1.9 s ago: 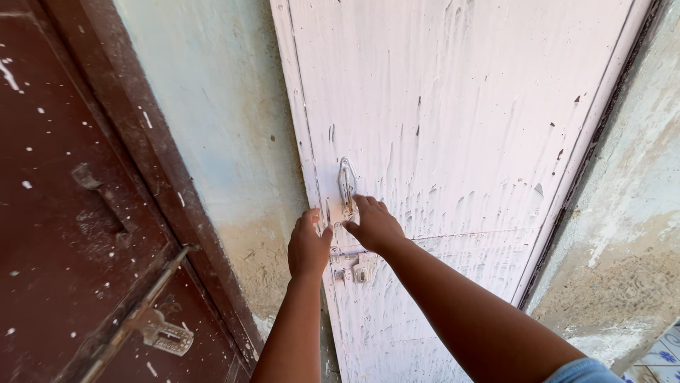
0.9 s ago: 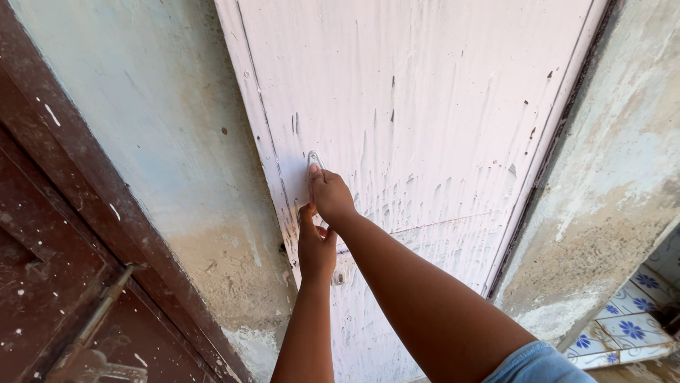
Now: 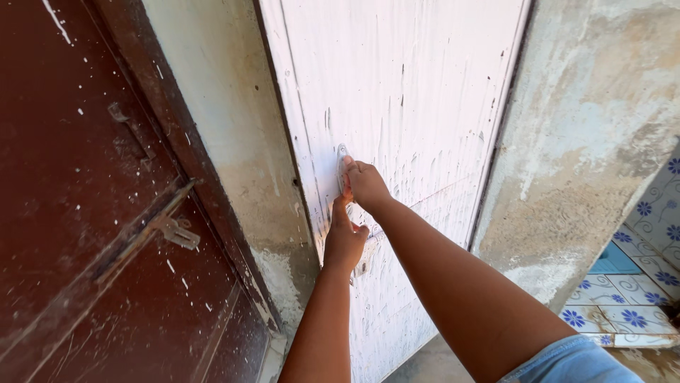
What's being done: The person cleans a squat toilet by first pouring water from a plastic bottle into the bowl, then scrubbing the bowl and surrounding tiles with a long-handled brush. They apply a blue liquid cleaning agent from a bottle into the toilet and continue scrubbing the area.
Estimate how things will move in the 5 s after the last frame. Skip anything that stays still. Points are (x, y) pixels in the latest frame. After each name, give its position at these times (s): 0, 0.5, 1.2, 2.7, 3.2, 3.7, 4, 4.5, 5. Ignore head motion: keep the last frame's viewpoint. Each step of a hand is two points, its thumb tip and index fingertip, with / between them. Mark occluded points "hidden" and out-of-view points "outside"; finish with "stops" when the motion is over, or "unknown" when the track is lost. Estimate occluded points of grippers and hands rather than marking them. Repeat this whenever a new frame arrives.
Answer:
pink and brown metal door: (407, 160) (423, 166) (573, 221) outside outside outside outside outside hidden
left hand: (366, 228)/(348, 193) (440, 270)/(414, 220) outside (557, 365)/(551, 341) (532, 289)/(530, 276) (544, 235)/(541, 232) (535, 220)/(536, 216) (512, 197)/(509, 193) (515, 211)/(512, 205)
right hand: (347, 158)/(347, 184) (423, 177)/(419, 206) outside/(670, 229) outside (632, 280)/(619, 262) (610, 229)/(596, 218) (589, 211)/(576, 199) (573, 193)/(564, 189) (547, 194)/(542, 194)

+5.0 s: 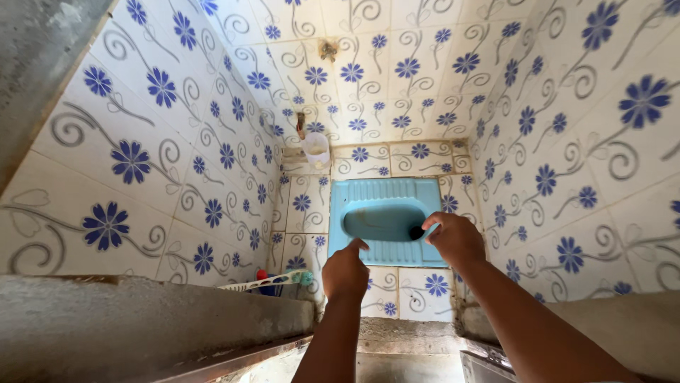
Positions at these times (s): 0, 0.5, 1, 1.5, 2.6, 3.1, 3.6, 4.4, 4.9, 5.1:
cream toilet brush with teal bristles: (268, 282) (268, 282) (268, 282) (268, 282) (268, 282) (268, 282) (274, 266) (354, 233) (349, 209) (348, 209)
left hand: (360, 266)/(363, 250) (379, 284)/(374, 280) (368, 300)/(366, 292) (342, 253)/(336, 246) (297, 263)/(278, 251) (266, 278)/(251, 265) (267, 280)/(253, 275) (355, 247)/(357, 255) (336, 233)/(322, 241) (293, 240)/(281, 229)
right hand: (430, 235)/(425, 230) (397, 265)/(397, 262) (384, 273)/(381, 271) (366, 241)/(365, 238) (351, 238)/(350, 233) (357, 248)/(356, 244) (356, 257)/(355, 253) (345, 251)/(347, 262) (370, 247)/(371, 246) (369, 249)/(371, 244)

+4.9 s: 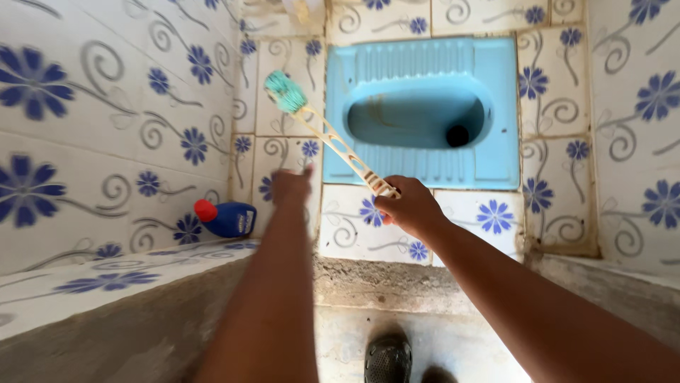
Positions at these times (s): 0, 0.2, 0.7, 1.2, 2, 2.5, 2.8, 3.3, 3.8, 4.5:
cream toilet brush with teal bristles: (333, 140) (330, 142) (331, 147) (342, 148) (453, 198) (492, 231) (512, 305) outside outside hidden
blue cleaner bottle with red cap: (227, 218) (227, 218) (230, 224) (255, 215) (360, 256) (378, 344) outside outside hidden hidden
left hand: (313, 165)/(292, 177) (242, 183)/(219, 165) (210, 229)/(203, 224) (247, 220)/(233, 219) (349, 257)/(331, 262) (379, 359)/(341, 351) outside unknown
right hand: (377, 204)/(377, 197) (375, 207)/(376, 193) (378, 216)/(379, 200) (388, 225)/(392, 204) (489, 313)/(497, 287) outside/(523, 365) outside outside unknown

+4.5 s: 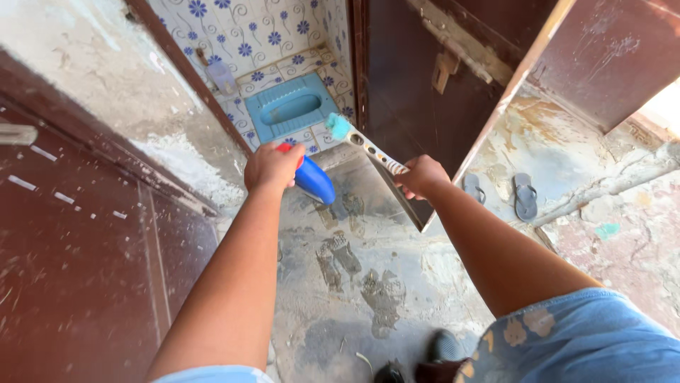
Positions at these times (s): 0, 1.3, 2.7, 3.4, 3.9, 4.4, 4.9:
cream toilet brush with teal bristles: (369, 148) (432, 209) (577, 173) hidden hidden hidden hidden
blue cleaner bottle with red cap: (309, 177) (352, 228) (370, 115) (332, 55) (296, 19) (282, 4) (268, 26)
left hand: (302, 154)/(288, 166) (349, 203)/(331, 199) (363, 93)/(352, 107) (322, 31)/(313, 47) outside/(283, 12) (279, 6)/(260, 2) (273, 30)/(257, 22)
right hand: (397, 183)/(399, 184) (456, 246)/(466, 252) (614, 180)/(614, 178) (465, 133)/(466, 132) (319, 60)/(314, 24) (293, 26)/(290, 13) (284, 34)/(269, 26)

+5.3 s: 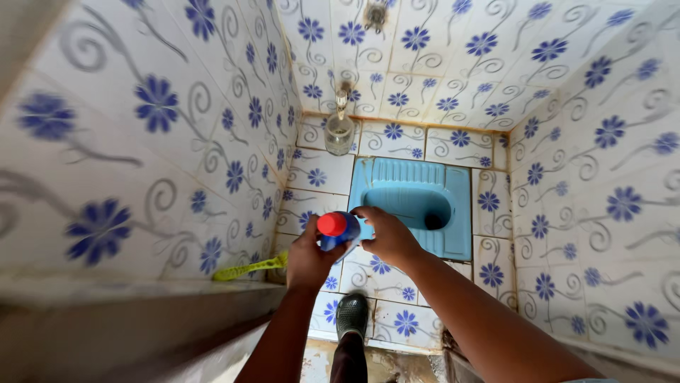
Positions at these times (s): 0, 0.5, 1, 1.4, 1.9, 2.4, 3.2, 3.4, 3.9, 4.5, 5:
blue cleaner bottle with red cap: (339, 230) (317, 205) (312, 203) (315, 201) (316, 203) (319, 205) (321, 206) (320, 207) (321, 218) stops
water tap handle: (343, 91) (343, 91) (343, 91) (340, 73) (350, 71) (360, 69) (366, 66) (361, 68) (360, 86) stops
left hand: (349, 241)/(325, 223) (328, 213)/(309, 209) (321, 208)/(306, 205) (324, 207)/(310, 203) (325, 208)/(312, 205) (329, 209)/(315, 206) (330, 213)/(315, 208) (329, 214)/(315, 211) (322, 239)/(313, 226) (312, 249)/(305, 240) (318, 239)/(309, 230)
right hand: (363, 245)/(355, 212) (371, 222)/(367, 205) (376, 110)/(384, 104) (342, 83)/(357, 75) (361, 69)/(359, 64) (367, 67)/(365, 62) (376, 68)/(368, 64) (373, 71)/(361, 62) (400, 192)/(392, 180) (417, 234)/(412, 226) (402, 222)/(397, 215)

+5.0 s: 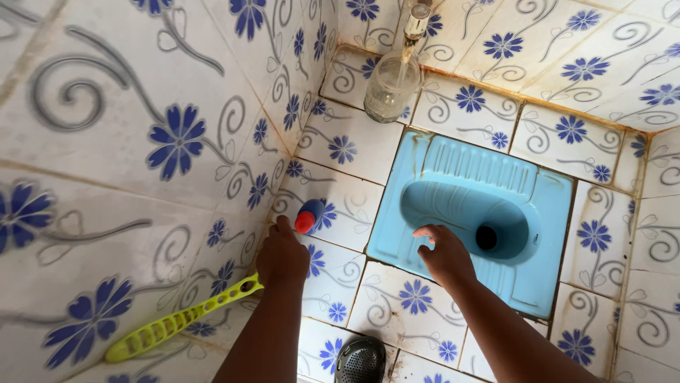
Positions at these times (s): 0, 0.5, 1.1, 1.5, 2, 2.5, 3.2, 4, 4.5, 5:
yellow toilet brush: (204, 309) (202, 297) (257, 289) (341, 332) (430, 373) (426, 372) (419, 322) (413, 326) (414, 309) (405, 246)
left hand: (293, 243)/(283, 226) (239, 280)/(223, 270) (252, 295)/(238, 289) (334, 333)/(335, 342) (388, 371)/(386, 366) (334, 308)/(342, 309) (319, 263)/(341, 275) (343, 296)/(332, 287) (301, 274)/(274, 248) (312, 210)/(288, 183)
right hand: (422, 250)/(416, 237) (428, 274)/(423, 259) (428, 326)/(424, 315) (390, 351)/(376, 366) (413, 368)/(409, 369) (407, 366)/(411, 373) (398, 326)/(412, 315) (392, 333)/(402, 321) (398, 319)/(408, 307) (393, 263)/(401, 254)

